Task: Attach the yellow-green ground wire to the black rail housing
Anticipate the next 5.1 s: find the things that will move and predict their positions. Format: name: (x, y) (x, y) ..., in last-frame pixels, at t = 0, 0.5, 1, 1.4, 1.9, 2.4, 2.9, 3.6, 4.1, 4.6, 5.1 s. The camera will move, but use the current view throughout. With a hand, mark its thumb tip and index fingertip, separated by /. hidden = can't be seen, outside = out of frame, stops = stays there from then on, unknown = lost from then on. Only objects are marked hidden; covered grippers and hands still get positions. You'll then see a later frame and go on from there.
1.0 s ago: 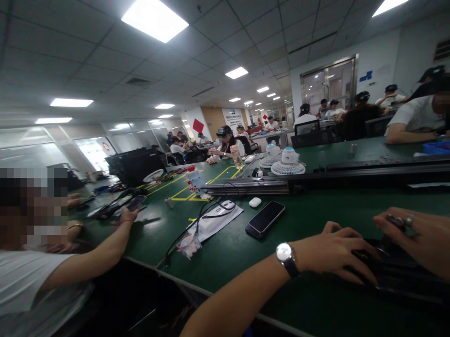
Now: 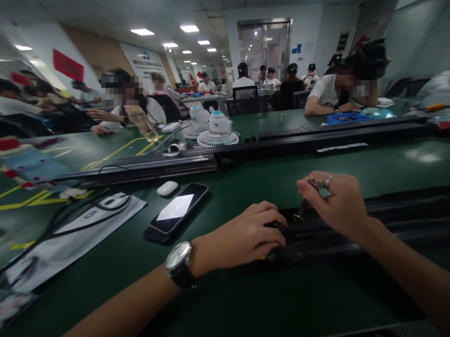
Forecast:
small silver metal wrench: (316, 184) (310, 189) (310, 190) (312, 197) (300, 193) (296, 192) (294, 195) (297, 203) (295, 206) (295, 206) (298, 202)
left hand: (277, 248)/(286, 253) (271, 262)/(277, 258) (261, 244)/(273, 248) (272, 245)/(276, 247) (276, 264)/(279, 262) (272, 266)/(276, 262) (275, 263)/(277, 261) (271, 266)/(274, 261) (270, 265)/(274, 265) (269, 265)/(274, 264) (265, 261)/(276, 265)
right hand: (298, 183)/(303, 198) (292, 187)/(297, 200) (291, 190)/(299, 202) (291, 192)/(300, 205) (285, 194)/(297, 207) (285, 197)/(292, 206) (283, 204)/(287, 211) (282, 209)/(283, 215) (280, 213)/(283, 219) stops

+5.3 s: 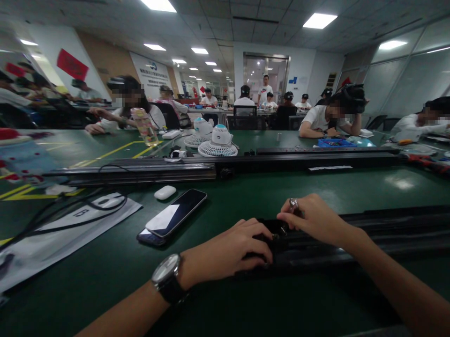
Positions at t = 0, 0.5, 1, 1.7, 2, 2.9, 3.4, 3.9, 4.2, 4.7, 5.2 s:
small silver metal wrench: (294, 207) (291, 210) (292, 210) (292, 210) (292, 211) (292, 209) (293, 208) (294, 210) (293, 210) (289, 214) (290, 217)
left hand: (263, 267)/(273, 267) (265, 266)/(272, 267) (269, 262)/(273, 263) (270, 261)/(273, 262) (270, 261)/(273, 262) (268, 269)/(274, 263) (267, 270)/(276, 248) (264, 263)/(274, 227) (265, 266)/(278, 224) (264, 265)/(276, 229) (263, 265)/(276, 228)
right hand: (277, 217)/(283, 224) (277, 220)/(283, 225) (277, 221)/(282, 226) (278, 221)/(283, 226) (278, 221)/(283, 227) (278, 220)/(283, 224) (278, 220)/(283, 224) (278, 225)/(281, 224) (278, 225)/(281, 226) (274, 231)/(279, 229) (274, 228)/(279, 229)

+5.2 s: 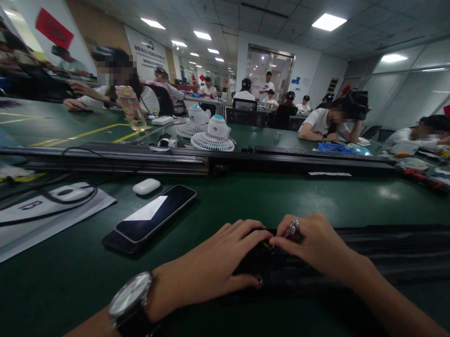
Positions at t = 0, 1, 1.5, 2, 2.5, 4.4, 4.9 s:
small silver metal wrench: (292, 229) (293, 233) (295, 229) (294, 219) (292, 227) (296, 231) (301, 228)
left hand: (257, 287)/(275, 242) (258, 289)/(276, 242) (258, 288)/(276, 241) (257, 287)/(276, 240) (259, 289)/(276, 244) (263, 319)/(272, 264) (266, 324)/(273, 266)
right hand: (272, 241)/(277, 242) (271, 249)/(276, 247) (280, 236)/(278, 242) (278, 234)/(280, 236) (275, 241)/(276, 245) (284, 248)/(280, 256) unknown

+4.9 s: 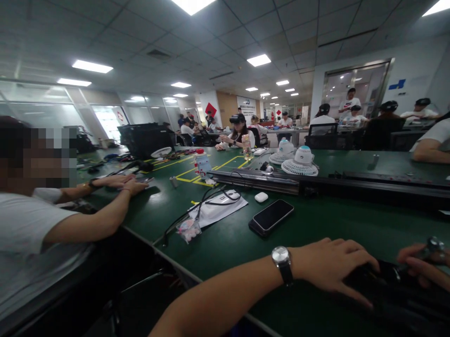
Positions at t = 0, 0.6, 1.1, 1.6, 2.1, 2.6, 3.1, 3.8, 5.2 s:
small silver metal wrench: (421, 251) (431, 251) (431, 248) (415, 247) (415, 253) (419, 243) (413, 247) (419, 244) (416, 244)
left hand: (376, 311)/(381, 272) (376, 308)/(380, 271) (374, 296)/(371, 261) (369, 291)/(367, 261) (368, 288)/(368, 260) (368, 288)/(368, 260) (370, 287)/(370, 262) (369, 287)/(370, 262) (372, 290)/(372, 261)

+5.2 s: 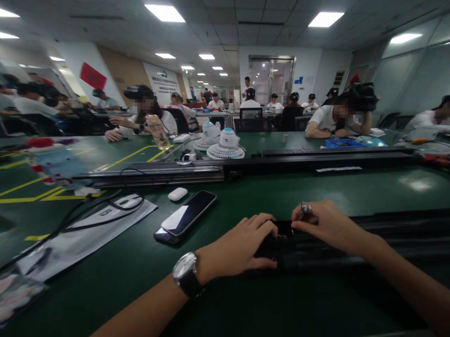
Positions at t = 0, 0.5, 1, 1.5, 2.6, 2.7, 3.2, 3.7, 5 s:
right hand: (294, 224)/(296, 225) (290, 228)/(290, 228) (294, 219)/(291, 221) (288, 229)/(289, 227) (287, 231)/(292, 228) (288, 231)/(292, 228) (290, 231)/(290, 230) (291, 224)/(297, 224) (294, 231)/(291, 235)

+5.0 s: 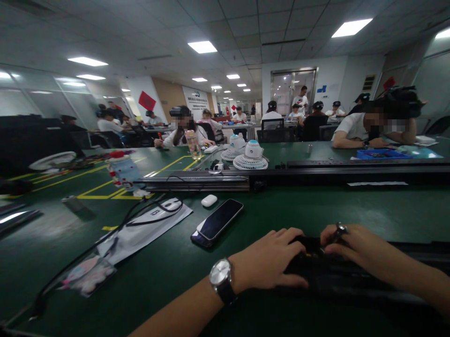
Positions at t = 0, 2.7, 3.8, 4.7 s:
left hand: (312, 292)/(310, 258) (298, 237)/(301, 234) (313, 276)/(311, 256) (314, 287)/(314, 254)

